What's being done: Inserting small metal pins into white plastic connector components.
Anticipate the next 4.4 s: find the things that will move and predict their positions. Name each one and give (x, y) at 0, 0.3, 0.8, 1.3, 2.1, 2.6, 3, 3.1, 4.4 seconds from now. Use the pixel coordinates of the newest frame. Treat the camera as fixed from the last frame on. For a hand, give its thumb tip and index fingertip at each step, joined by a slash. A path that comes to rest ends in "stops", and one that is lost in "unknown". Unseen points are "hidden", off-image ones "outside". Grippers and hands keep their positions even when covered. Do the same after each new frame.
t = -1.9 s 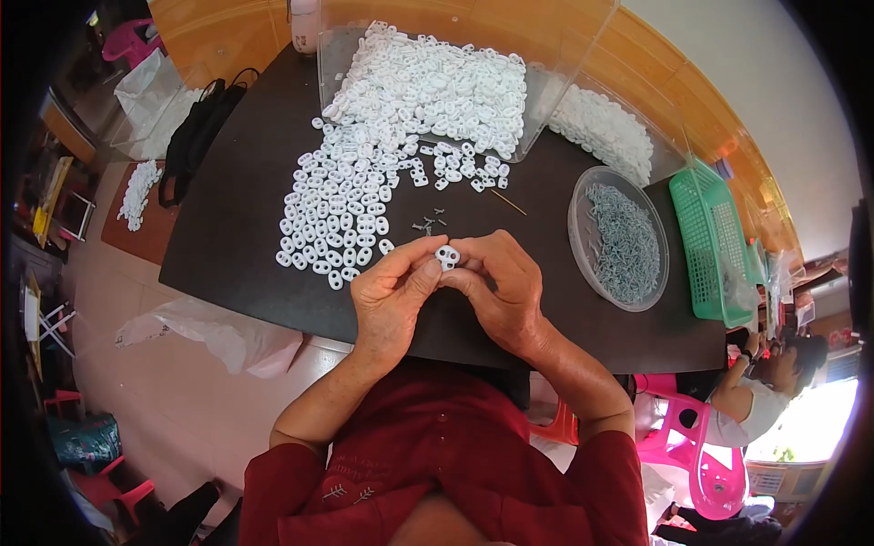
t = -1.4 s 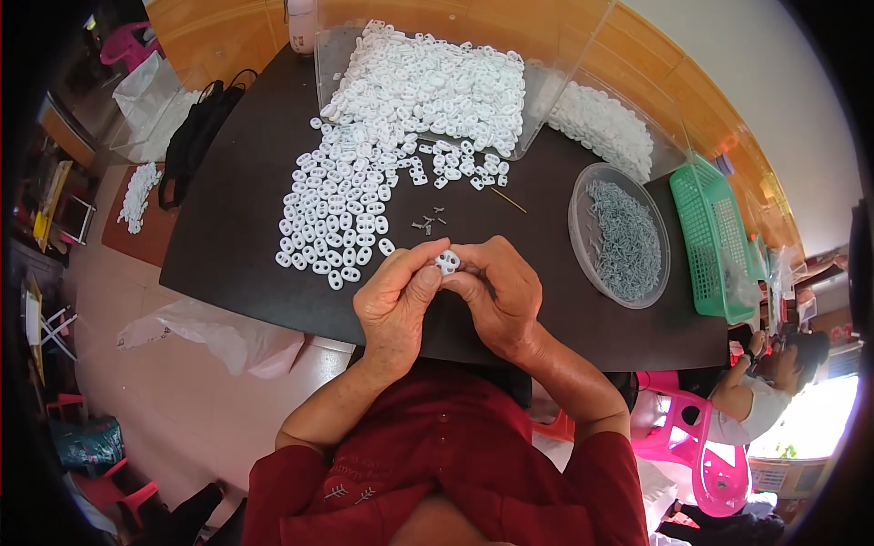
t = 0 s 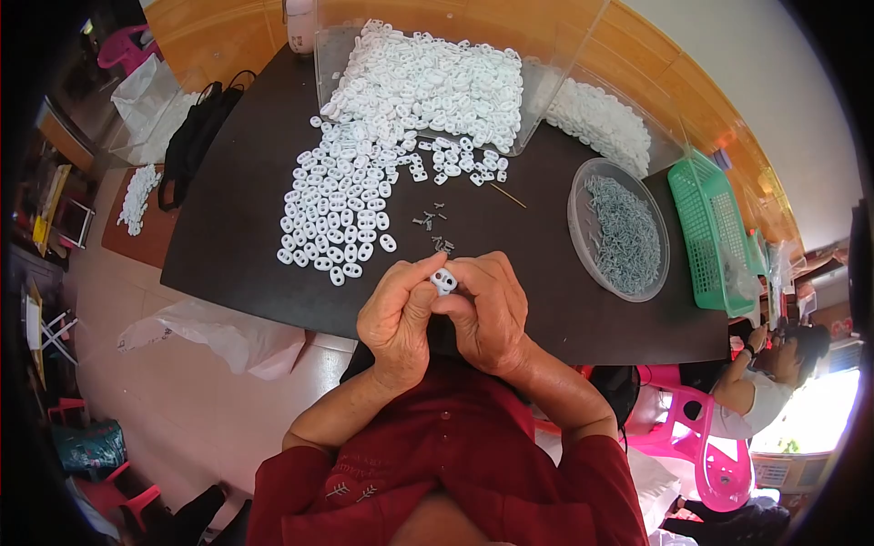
white two-hole oval connector assembly: (444, 281) (449, 289) (452, 295) (452, 304) (667, 90) hidden hidden hidden hidden
left hand: (434, 285)/(437, 256) (436, 298)/(441, 268) (441, 302)/(446, 276) (439, 308)/(446, 282) (410, 250)/(411, 225) (432, 179)/(428, 176) (430, 176)/(425, 175) (437, 179)/(432, 177) (426, 282)/(429, 278)
right hand: (438, 289)/(451, 269) (442, 294)/(458, 272) (442, 296)/(461, 278) (448, 306)/(465, 289) (661, 92)/(668, 86) (557, 159)/(556, 152) (588, 196)/(587, 190) (589, 205)/(589, 199) (449, 215)/(451, 211)

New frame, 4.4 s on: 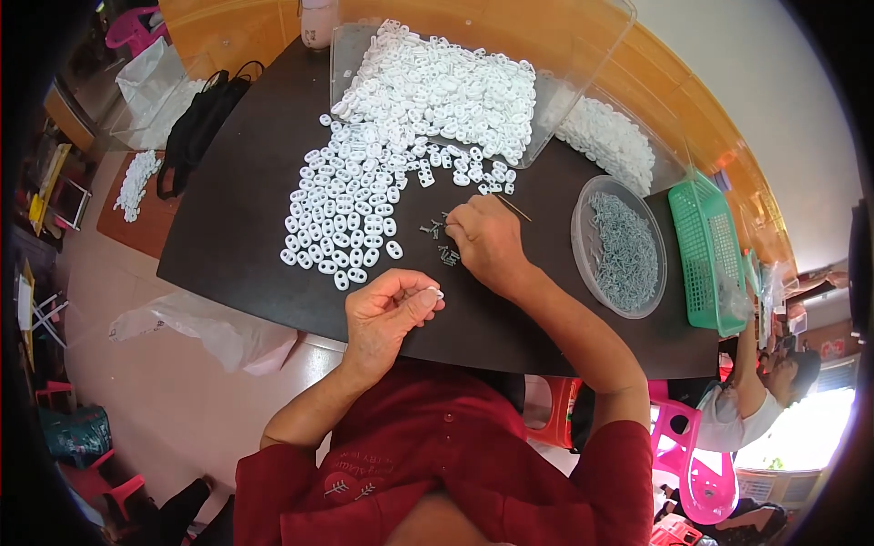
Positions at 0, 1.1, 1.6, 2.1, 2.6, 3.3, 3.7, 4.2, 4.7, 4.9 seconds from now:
small white connector insert: (437, 292) (451, 280) (448, 275) (446, 269) (449, 262) (449, 261) (446, 254) (436, 249) (441, 252) (449, 260)
small gray metal pin: hidden (461, 280) (456, 273) (454, 268) (455, 263) (461, 257) (458, 253) (448, 246) (453, 249) hidden
white oval connector shell: hidden hidden hidden hidden hidden hidden hidden (465, 181) (467, 234) (463, 249)
left hand: (431, 293)/(433, 288) (454, 284)/(456, 278) (454, 282)/(453, 275) (451, 274)/(454, 269) (450, 263)/(453, 256) (447, 264)/(450, 254) (445, 258)/(444, 248) (435, 253)/(432, 243) (439, 253)/(442, 246) (446, 260)/(449, 253)
right hand: (454, 225)/(456, 221) (466, 286)/(467, 269) (465, 279)/(465, 265) (465, 267)/(465, 266) (470, 259)/(467, 260) (508, 203)/(507, 194) (471, 183)/(475, 175) (472, 186)/(475, 191) (478, 234)/(471, 241) (475, 248)/(466, 254)

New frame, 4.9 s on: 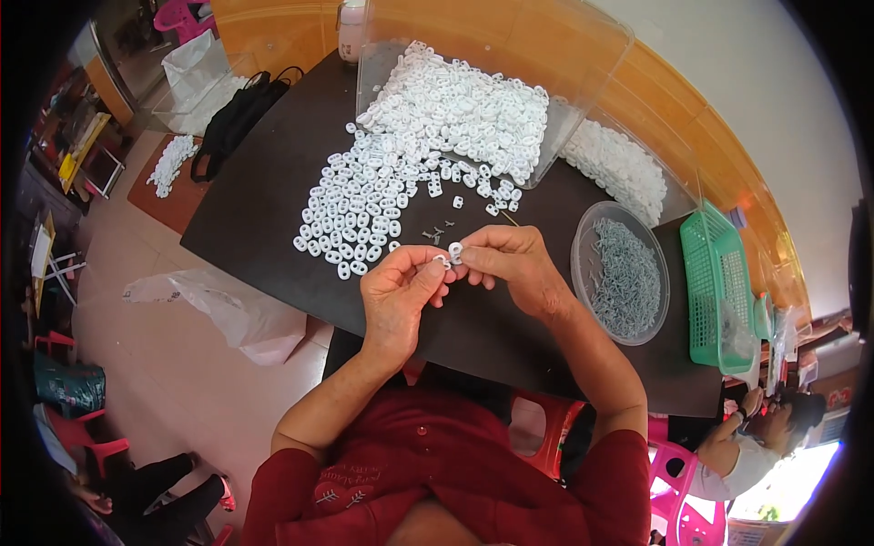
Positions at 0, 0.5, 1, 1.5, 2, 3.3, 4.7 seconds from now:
small white connector insert: (441, 261) (445, 268) (450, 274) (449, 277) (452, 279) (466, 271) (472, 272)
white oval connector shell: (456, 253) (459, 263) (469, 266) (461, 269) (462, 275) (470, 262) (475, 265)
left hand: (437, 260)/(443, 255) (441, 271)/(448, 258) (450, 276)/(454, 268) (449, 280)/(453, 272) (455, 285)/(456, 257) (460, 270)/(465, 244) (465, 272)/(468, 246)
right hand: (467, 252)/(459, 258) (468, 259)/(459, 257) (478, 262)/(472, 257) (470, 268)/(465, 257) (473, 278)/(468, 266) (469, 286)/(477, 255) (474, 285)/(485, 258)

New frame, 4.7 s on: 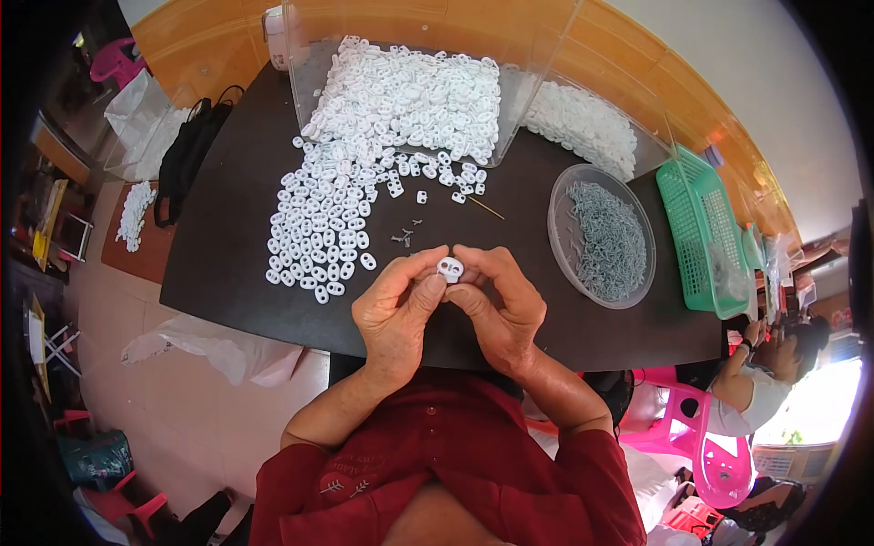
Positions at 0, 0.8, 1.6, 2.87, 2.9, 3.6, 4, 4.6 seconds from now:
white oval connector shell: (451, 268) (448, 273) (439, 270) (432, 283) (432, 284) (439, 273) (637, 91) hidden
left hand: (442, 278)/(440, 250) (440, 284)/(442, 254) (432, 278)/(433, 252) (424, 288)/(429, 271) (424, 289)/(429, 272) (423, 283)/(423, 248) (378, 246)/(375, 222) (394, 192)/(397, 186)
right hand: (454, 287)/(459, 259) (452, 281)/(455, 258) (441, 281)/(443, 260) (437, 288)/(440, 267) (437, 288)/(440, 267) (457, 273)/(456, 259) (638, 93)/(641, 81) (438, 215)/(433, 205)

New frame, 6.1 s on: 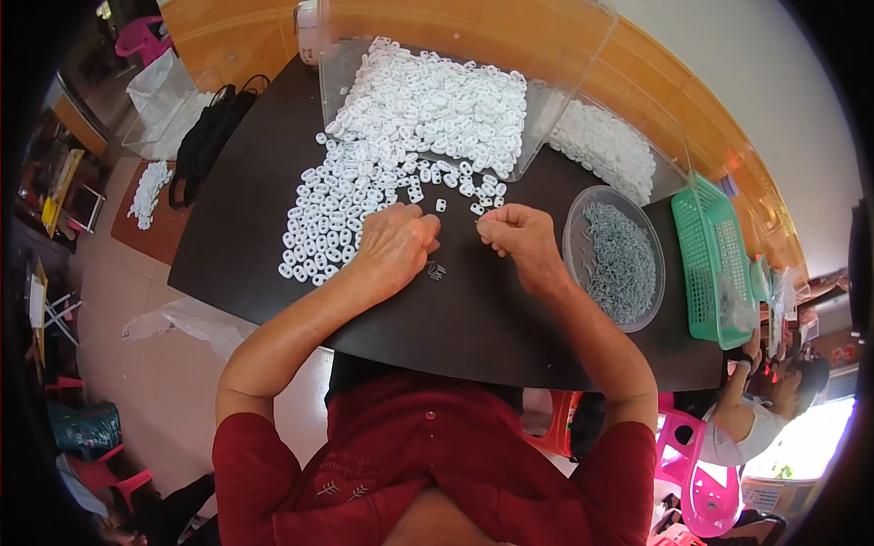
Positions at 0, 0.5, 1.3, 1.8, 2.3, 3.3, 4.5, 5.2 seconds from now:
small white connector insert: (441, 205) (442, 224) (445, 260) (435, 266) (436, 281) (427, 293) (423, 292) (405, 284)
small gray metal pin: hidden (492, 235) (456, 256) (448, 268) (446, 279) (439, 294) (436, 291) (418, 281)
left hand: (429, 240)/(424, 234) (435, 204)/(439, 201) (441, 247)/(449, 251) (441, 267)/(440, 254) (433, 280)/(437, 273) (432, 298)/(437, 291) (429, 297)/(435, 286) (410, 287)/(416, 279)
right hand: (481, 224)/(481, 226) (498, 236)/(496, 237) (465, 262)/(465, 255) (459, 275)/(460, 266) (457, 286)/(455, 276) (449, 298)/(449, 281) (447, 291)/(442, 284) (490, 211)/(487, 201)

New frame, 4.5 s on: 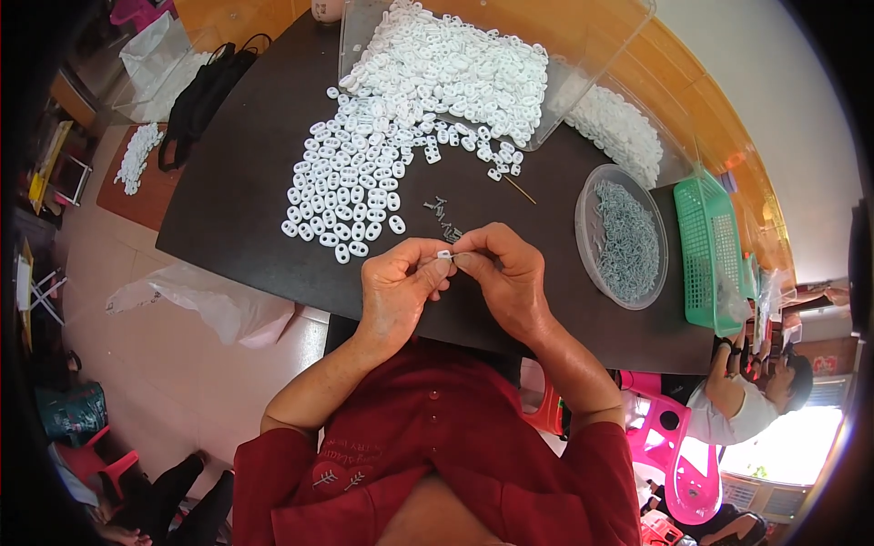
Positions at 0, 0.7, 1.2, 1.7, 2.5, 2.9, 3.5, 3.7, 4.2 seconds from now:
small white connector insert: (444, 255) (425, 246) (435, 253) (426, 247) (412, 236) (438, 237) (474, 276) (486, 269) (504, 283)
small gray metal pin: (453, 255) (436, 244) (445, 253) (436, 246) (422, 236) (445, 250) (482, 273) (493, 267) (511, 279)
white oval connector shell: hidden hidden hidden (462, 154) (447, 198) (451, 240) (494, 265) (502, 260) (515, 270)
left hand: (447, 262)/(452, 251) (428, 250)/(433, 242) (429, 251)/(438, 248) unknown
right hand: (464, 256)/(460, 249) (506, 179)/(504, 168) (486, 142)/(473, 132) (483, 156)/(469, 150) (457, 202)/(456, 196) (458, 247)/(453, 239) (506, 269)/(496, 256) (514, 265)/(502, 252) (523, 277)/(515, 264)

